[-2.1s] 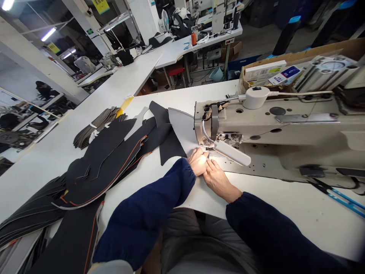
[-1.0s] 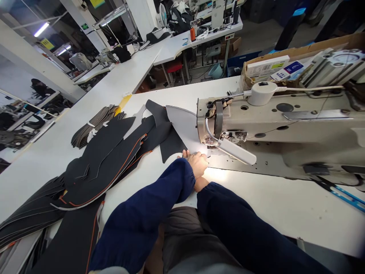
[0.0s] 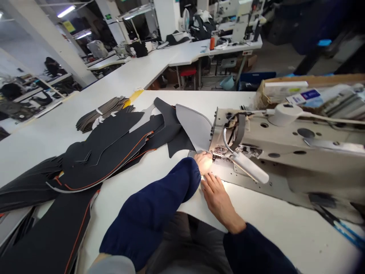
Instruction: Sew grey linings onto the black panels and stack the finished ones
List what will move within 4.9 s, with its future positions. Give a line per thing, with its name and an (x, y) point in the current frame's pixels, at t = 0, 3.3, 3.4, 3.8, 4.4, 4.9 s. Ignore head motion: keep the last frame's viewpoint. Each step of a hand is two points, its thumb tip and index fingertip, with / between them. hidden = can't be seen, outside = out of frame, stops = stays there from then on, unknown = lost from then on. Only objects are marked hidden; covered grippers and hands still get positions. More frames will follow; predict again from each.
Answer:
black panel with orange piping: (114, 158) (173, 157) (174, 158) (177, 160) (180, 161) (180, 161)
grey lining piece: (108, 134) (179, 214) (182, 215) (181, 200) (188, 199) (190, 198)
left hand: (209, 167)/(211, 164) (207, 175)/(203, 156) (207, 177)/(203, 159) (199, 168)/(205, 160) (206, 167)/(210, 165) (206, 166)/(210, 165)
right hand: (205, 190)/(200, 182) (189, 218)/(182, 215) (188, 221)/(181, 217) (180, 225)/(169, 213) (183, 223)/(177, 211) (183, 223)/(178, 212)

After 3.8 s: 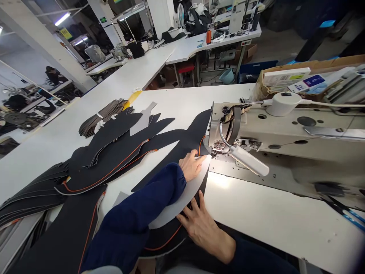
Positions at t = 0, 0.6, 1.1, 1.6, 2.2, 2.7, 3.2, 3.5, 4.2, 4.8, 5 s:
black panel with orange piping: (177, 158) (181, 158) (180, 157) (181, 158) (180, 159) (179, 159) (179, 150) (180, 146) (180, 140) (179, 136) (179, 135)
grey lining piece: (184, 196) (190, 195) (192, 194) (195, 192) (191, 195) (196, 175) (196, 163) (197, 159) (197, 152) (198, 148) (197, 145)
left hand: (199, 164)/(205, 156) (206, 162)/(211, 160) (206, 161)/(210, 160) (207, 160)/(211, 159) (207, 190)/(211, 173) (205, 192)/(209, 180) (207, 183)/(210, 174) (206, 182)/(209, 175) (209, 173)/(210, 170) (207, 175)/(208, 175) (209, 172)/(210, 173)
right hand: (184, 221)/(172, 210) (187, 219)/(180, 208) (187, 219)/(181, 208) (190, 219)/(184, 209) (190, 222)/(186, 210) (196, 217)/(192, 202) (200, 210)/(196, 196) (202, 205)/(198, 192) (200, 197)/(196, 187) (201, 194)/(198, 192) (200, 190)/(198, 187)

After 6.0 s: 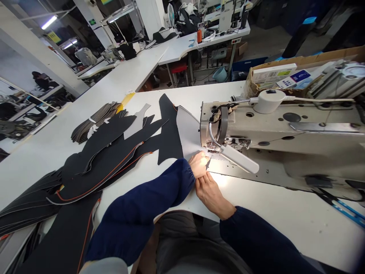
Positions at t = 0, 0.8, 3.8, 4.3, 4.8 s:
grey lining piece: (190, 135) (188, 133) (187, 126) (188, 125) (184, 125)
left hand: (205, 166)/(207, 164) (204, 170)/(206, 166) (203, 158)/(205, 156) (204, 160)/(205, 158) (205, 158)/(207, 159)
right hand: (201, 182)/(196, 175) (205, 176)/(202, 167) unknown

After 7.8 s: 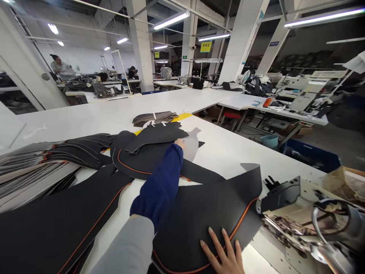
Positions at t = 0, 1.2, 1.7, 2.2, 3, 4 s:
black panel with orange piping: hidden (195, 208) (197, 207) (199, 205) (196, 190) (189, 193)
dark-faced grey lining piece: (161, 135) (178, 182) (202, 122) stops
grey lining piece: hidden (167, 138) (162, 134) (184, 130) (205, 258) (212, 247)
left hand: (189, 145)/(187, 143) (199, 175)/(199, 178) (167, 143)/(167, 135) (172, 123)/(175, 120) (234, 243)/(244, 235) (248, 232)/(247, 223)

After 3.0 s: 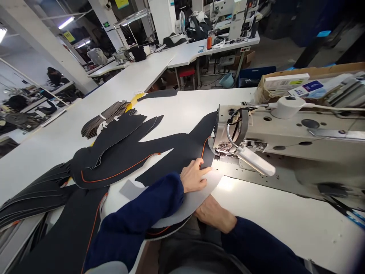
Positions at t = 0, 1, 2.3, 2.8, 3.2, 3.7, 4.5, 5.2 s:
black panel with orange piping: (180, 156) (181, 160) (181, 163) (181, 154) (184, 149) (185, 141) (184, 137) (183, 135)
grey lining piece: (188, 201) (191, 191) (199, 175) (201, 164) (202, 159) (202, 153) (201, 146) (201, 141)
left hand: (204, 178)/(211, 168) (213, 164)/(212, 158) (209, 191)/(213, 181) (212, 184)/(212, 178) (211, 184)/(212, 174) (209, 178)/(212, 170) (212, 172)/(213, 173) (211, 173)/(211, 173)
right hand: (194, 203)/(191, 198) (198, 206)/(192, 197) (209, 218)/(203, 203) (212, 201)/(207, 188) (208, 206)/(204, 193) (206, 199)/(201, 188) (207, 195)/(203, 196) (209, 185)/(204, 181)

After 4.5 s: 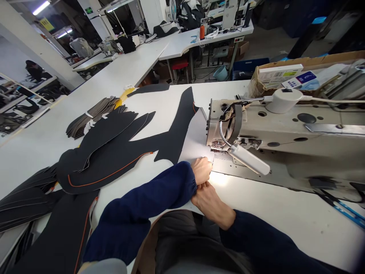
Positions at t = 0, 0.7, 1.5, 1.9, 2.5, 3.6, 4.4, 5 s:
black panel with orange piping: (177, 134) (176, 132) (173, 132) (170, 136) (170, 135) (169, 134) (175, 142) (184, 152)
grey lining piece: (195, 143) (195, 138) (193, 134) (190, 132) (190, 131) (190, 129) (183, 118) (183, 122)
left hand: (206, 170)/(207, 170) (205, 170)/(205, 170) (204, 167)/(204, 168) (211, 164)/(210, 163) (202, 169)/(204, 168) (205, 164)/(208, 160) (202, 161)/(205, 159) (204, 163)/(204, 158)
right hand: (201, 193)/(197, 195) (203, 183)/(199, 179) (205, 180)/(200, 172) (209, 175)/(203, 168) (212, 172)/(206, 166) (216, 169)/(211, 164) (213, 176)/(213, 173) (213, 184)/(212, 185)

